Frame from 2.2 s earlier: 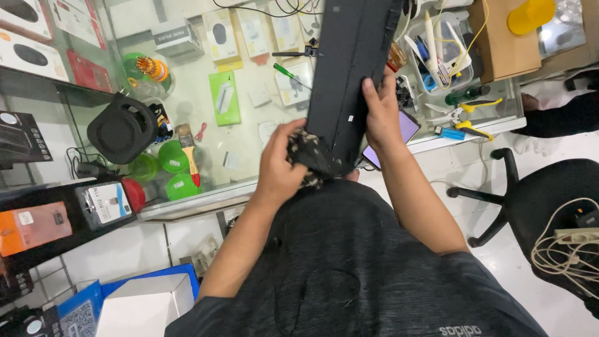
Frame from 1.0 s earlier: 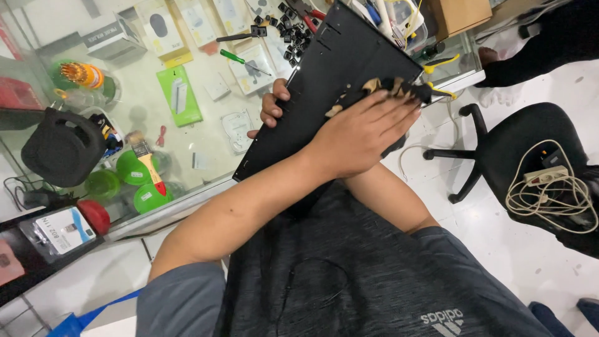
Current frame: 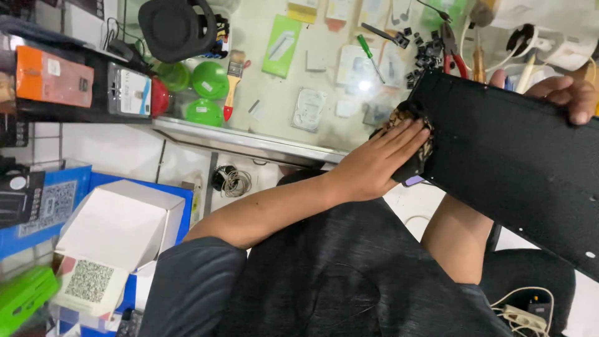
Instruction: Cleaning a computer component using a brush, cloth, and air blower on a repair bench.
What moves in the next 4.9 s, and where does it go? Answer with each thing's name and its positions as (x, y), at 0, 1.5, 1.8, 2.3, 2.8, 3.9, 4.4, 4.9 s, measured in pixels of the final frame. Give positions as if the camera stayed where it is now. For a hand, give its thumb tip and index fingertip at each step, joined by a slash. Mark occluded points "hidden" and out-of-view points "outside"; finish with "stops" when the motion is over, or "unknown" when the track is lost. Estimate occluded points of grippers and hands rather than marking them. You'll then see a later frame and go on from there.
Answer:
black keyboard back panel: (519, 164) (253, 147) (185, 192) outside outside outside hidden hidden
black and tan patterned cloth: (407, 139) (252, 224) (245, 260) outside (177, 327) (301, 130) (271, 56) (285, 78)
left hand: (402, 175)/(428, 135) (247, 219)/(247, 204) (237, 247)/(233, 244) outside outside (293, 113)/(309, 111) (280, 79)/(264, 58) (276, 100)/(280, 81)
right hand: (588, 116)/(575, 123) (325, 29)/(322, 29) (309, 36)/(313, 39) (314, 47)/(312, 50) (315, 64)/(317, 64) (307, 124)/(309, 121) (388, 131)/(393, 130) (467, 98)/(465, 92)

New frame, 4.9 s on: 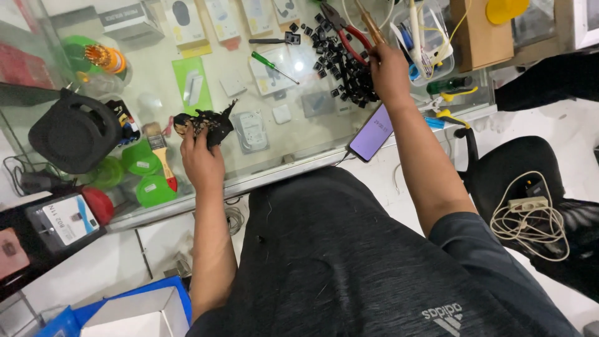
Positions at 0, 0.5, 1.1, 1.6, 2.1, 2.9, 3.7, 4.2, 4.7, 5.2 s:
black and tan patterned cloth: (208, 124) (206, 131) (208, 144) (206, 141) (202, 149) (188, 144) (176, 116) stops
pile of black keycaps: (346, 67) (339, 62) (352, 75) (352, 75) (352, 75) (366, 78) (344, 93) stops
black tweezers: (270, 40) (270, 40) (260, 41) (288, 52) (281, 121) (225, 140) (201, 94) stops
left hand: (212, 147)/(205, 128) (214, 152)/(205, 134) (229, 166)/(215, 147) (226, 158)/(207, 139) (284, 131)/(276, 119) (225, 141)/(224, 140) (294, 59)/(300, 39) (311, 53)/(315, 51) (306, 111)/(312, 106) (278, 140)/(285, 136)
right hand: (376, 59)/(371, 55) (349, 78)/(347, 75) (281, 40)/(276, 30) (312, 51)/(312, 52) (293, 119)/(290, 118) (310, 70)/(309, 57) (360, 45)/(354, 38) (356, 88)/(354, 82) (354, 15)/(343, 6) (354, 17)/(346, 10)

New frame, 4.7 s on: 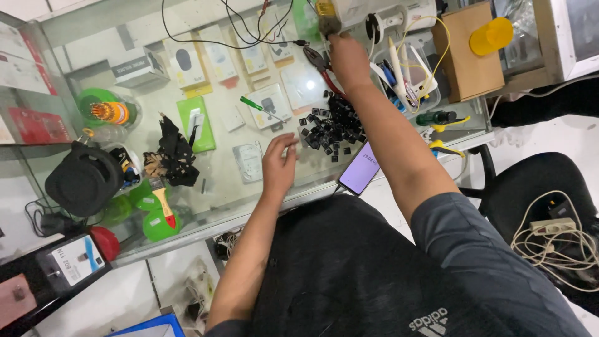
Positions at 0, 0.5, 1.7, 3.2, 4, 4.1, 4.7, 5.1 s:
red-handled pliers: (324, 69) (324, 69) (321, 62) (370, 28) (383, 53) (391, 56) (396, 54) (396, 54)
left hand: (292, 146)/(298, 141) (267, 175)/(275, 171) (277, 179)/(284, 174) (274, 183)/(282, 179) (288, 185)/(296, 182) (291, 186)/(299, 183) (305, 188)/(309, 187) (326, 188)/(323, 178)
right hand: (340, 50)/(330, 41) (342, 51)/(333, 45) (323, 71)/(331, 63) (378, 37)/(371, 14) (375, 68)/(371, 50) (371, 75)/(372, 62) (466, 156)/(476, 132) (404, 179)/(405, 168)

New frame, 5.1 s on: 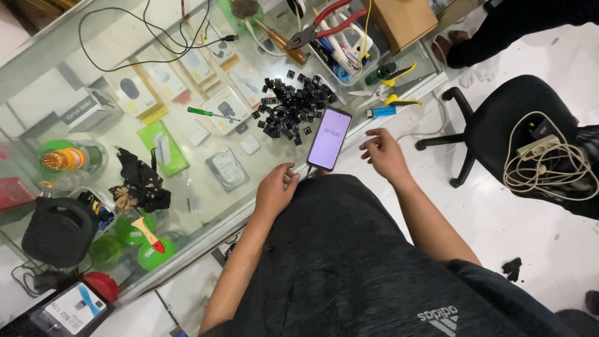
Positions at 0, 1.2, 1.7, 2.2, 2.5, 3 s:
smartphone with purple screen: (329, 139) (342, 127) stops
yellow-handled cutters: (388, 91) (388, 91) (394, 93) (405, 76) stops
blue lighter: (382, 111) (382, 111) (382, 111) (382, 111) (380, 113) (416, 71)
left hand: (297, 174)/(294, 165) (339, 174)/(335, 149) (334, 173)/(333, 148) (337, 172)/(335, 148) stops
right hand: (370, 144)/(369, 133) (368, 132)/(368, 136) (405, 118)/(407, 106) (422, 92)/(425, 82) (380, 121)/(380, 107) (423, 75)/(418, 61)

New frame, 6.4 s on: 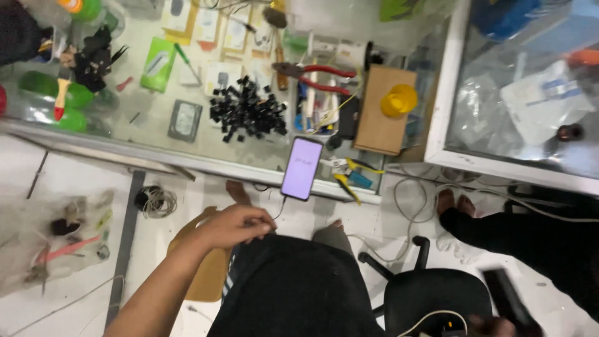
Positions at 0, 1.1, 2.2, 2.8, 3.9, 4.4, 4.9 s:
keyboard body with silver membrane: hidden (1, 336) (1, 336) outside outside outside (60, 207)
black handheld air blower: (507, 300) (115, 194) outside outside outside outside outside
left hand: (269, 229)/(272, 229) (120, 189)/(138, 196) outside outside outside/(1, 332) outside/(3, 336) (72, 312)/(65, 313)
right hand: (438, 336)/(456, 322) (178, 170)/(183, 161) (84, 166)/(86, 168) (119, 159)/(122, 159) (86, 193)/(86, 197) (98, 181)/(99, 183) (107, 158)/(105, 159)

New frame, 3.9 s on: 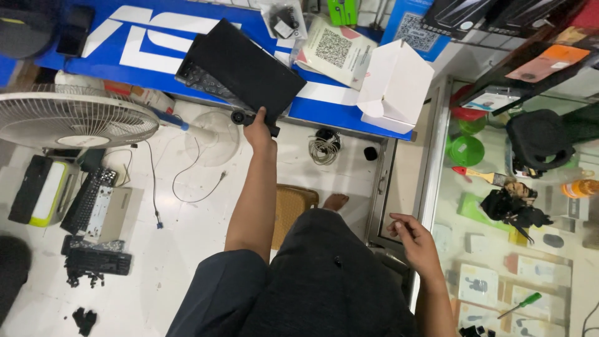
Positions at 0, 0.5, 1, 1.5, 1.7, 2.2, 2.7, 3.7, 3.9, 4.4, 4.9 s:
black keyboard back panel: (249, 69) (252, 89) (321, 121) (479, 280) (480, 278) (491, 283) outside (556, 310) (577, 321) (571, 322) (550, 320)
keyboard body with silver membrane: (220, 80) (259, 102) (372, 174) (499, 254) (509, 256) (528, 247) outside stops
black handheld air blower: (253, 121) (248, 142) (266, 185) (439, 223) (452, 222) (471, 201) (529, 250) (470, 276) (461, 273) (463, 261) (489, 238)
left hand: (262, 106)/(256, 113) (262, 128)/(260, 129) (287, 207)/(278, 183) (432, 247)/(438, 235) (441, 240)/(447, 226) (462, 214)/(464, 202) (519, 251)/(532, 261) (450, 270)/(478, 277) (446, 269)/(459, 267) (447, 265)/(468, 259) (478, 239)/(484, 232)
right hand: (399, 224)/(391, 216) (412, 239)/(405, 230) (446, 273)/(438, 256) (462, 292)/(471, 293) (460, 286)/(466, 290) (473, 299)/(468, 296) outside (525, 330)/(531, 322) outside/(550, 335) outside/(544, 336) outside

